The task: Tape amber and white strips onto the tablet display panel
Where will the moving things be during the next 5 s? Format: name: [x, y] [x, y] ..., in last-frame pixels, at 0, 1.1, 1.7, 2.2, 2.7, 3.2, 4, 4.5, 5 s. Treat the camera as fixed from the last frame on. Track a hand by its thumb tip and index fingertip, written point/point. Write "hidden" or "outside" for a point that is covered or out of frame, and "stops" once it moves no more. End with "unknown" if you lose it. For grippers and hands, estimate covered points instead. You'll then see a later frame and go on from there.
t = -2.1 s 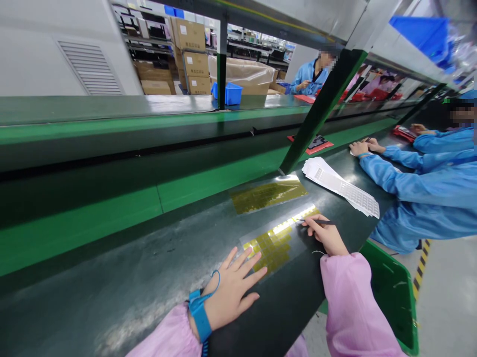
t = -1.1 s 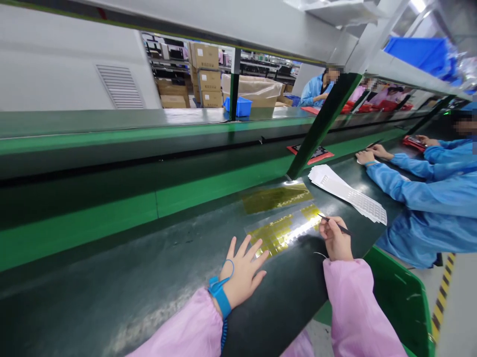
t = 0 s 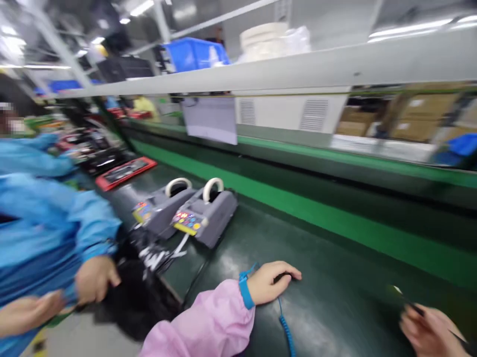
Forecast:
black tweezers: [425, 315] hidden [417, 313] [460, 300] outside outside outside [475, 203] outside
red bubble wrap sleeve: hidden hidden hidden hidden hidden outside outside [401, 214] [361, 239]
small amber tape piece: [394, 290] hidden [375, 282] [433, 277] outside outside outside outside [445, 269]
white tape strip: [183, 241] [311, 266] [298, 226] [300, 226] [299, 223] [301, 218] [297, 212] hidden hidden
left hand: [294, 282]/[299, 280] [295, 283]/[297, 268] [295, 238]/[294, 230] [295, 237]/[295, 232] [296, 235]/[295, 229] [296, 229]/[295, 224] [296, 227]/[291, 218] unknown

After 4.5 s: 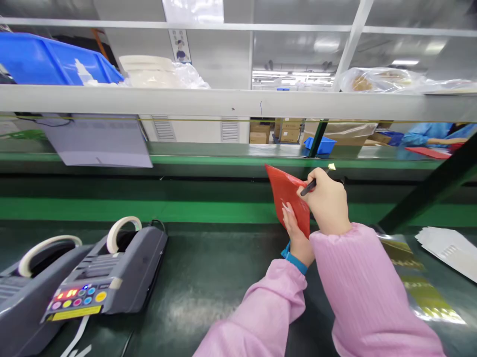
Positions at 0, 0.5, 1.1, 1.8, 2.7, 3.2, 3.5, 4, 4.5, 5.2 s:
black tweezers: [312, 184] [373, 276] [329, 305] [313, 299] [313, 303] [316, 304] [318, 305] [319, 286] [301, 273] [277, 256]
red bubble wrap sleeve: [289, 201] [276, 227] [261, 257] [261, 248] stops
small amber tape piece: [332, 167] [315, 228] [295, 298] [281, 301] [283, 304] [283, 301] [283, 300] [285, 301] stops
white tape strip: hidden hidden hidden [287, 278] [287, 277] [293, 289] [296, 290] [318, 324] [280, 274] [263, 272]
right hand: [304, 189]/[307, 187] [341, 256]/[352, 269] [316, 289]/[315, 300] [298, 296]/[308, 304] [297, 302]/[306, 309] [297, 302]/[305, 308] [298, 299]/[308, 308] [316, 280]/[318, 283] [278, 283]/[293, 278] [266, 268]/[277, 264]

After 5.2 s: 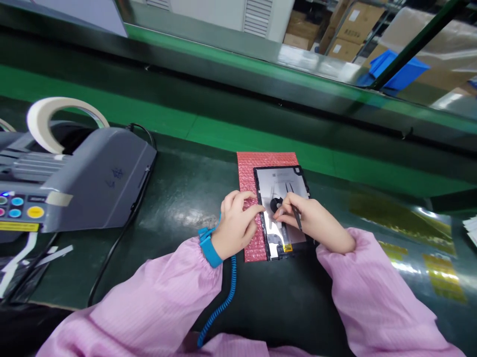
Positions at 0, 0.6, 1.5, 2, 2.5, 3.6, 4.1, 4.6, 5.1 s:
black tweezers: [294, 206] [292, 201] [300, 228] [285, 219] [335, 205] [311, 130] [299, 162] [273, 204] [270, 207]
tablet display panel: [284, 209] [284, 209] [284, 209] [284, 209] [285, 211] [279, 131] [259, 119] stops
red bubble wrap sleeve: [270, 203] [270, 203] [270, 203] [270, 203] [269, 204] [266, 132] [249, 118] stops
small amber tape piece: [288, 248] [288, 248] [288, 248] [288, 248] [288, 248] [267, 156] [246, 141] stops
white tape strip: [270, 218] [271, 215] [271, 218] [268, 213] [272, 214] [266, 132] [247, 118] stops
left hand: [248, 220]/[264, 212] [262, 225]/[275, 219] [267, 231]/[275, 221] [266, 230]/[271, 223] [268, 234]/[263, 216] [255, 226]/[261, 214] [254, 226]/[263, 212] [225, 244]/[230, 230] [12, 269]/[15, 277]
right hand: [275, 216]/[292, 216] [275, 207]/[285, 209] [283, 230]/[286, 237] [286, 226]/[278, 228] [310, 210]/[319, 210] [300, 117]/[302, 117] [285, 158]/[289, 161] [263, 205]/[261, 203] [262, 208]/[259, 206]

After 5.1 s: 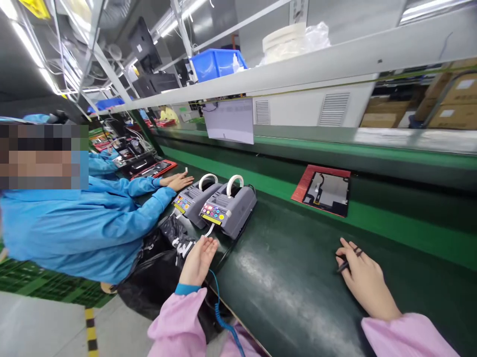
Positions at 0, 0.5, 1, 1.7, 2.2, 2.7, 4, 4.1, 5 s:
black tweezers: [349, 261] [348, 248] hidden hidden outside outside outside outside [428, 276]
white tape strip: [210, 230] [342, 252] [348, 225] outside outside outside outside outside [331, 214]
small amber tape piece: hidden hidden hidden hidden outside outside outside outside [380, 256]
left hand: [204, 235]/[205, 238] [326, 268]/[317, 252] [340, 236]/[335, 232] outside outside outside outside [462, 342]/[471, 293] [345, 247]/[327, 223]

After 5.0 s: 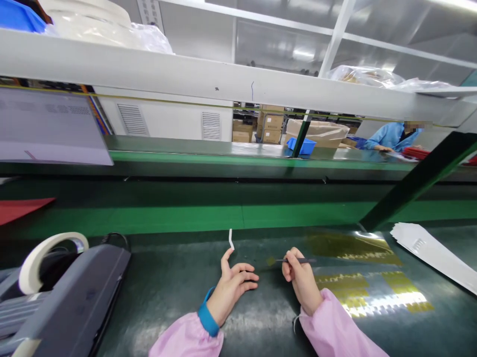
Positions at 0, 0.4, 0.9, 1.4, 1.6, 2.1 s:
black tweezers: [296, 261] [292, 254] [288, 251] stops
white tape strip: [230, 239] [233, 239] [237, 242] [241, 243] stops
small amber tape piece: [271, 261] [278, 254] [276, 252] stops
left hand: [249, 270]/[231, 249] [248, 272]/[231, 251] [248, 273]/[236, 253] [248, 273]/[237, 255] stops
right hand: [287, 250]/[290, 263] [293, 245]/[291, 256] stops

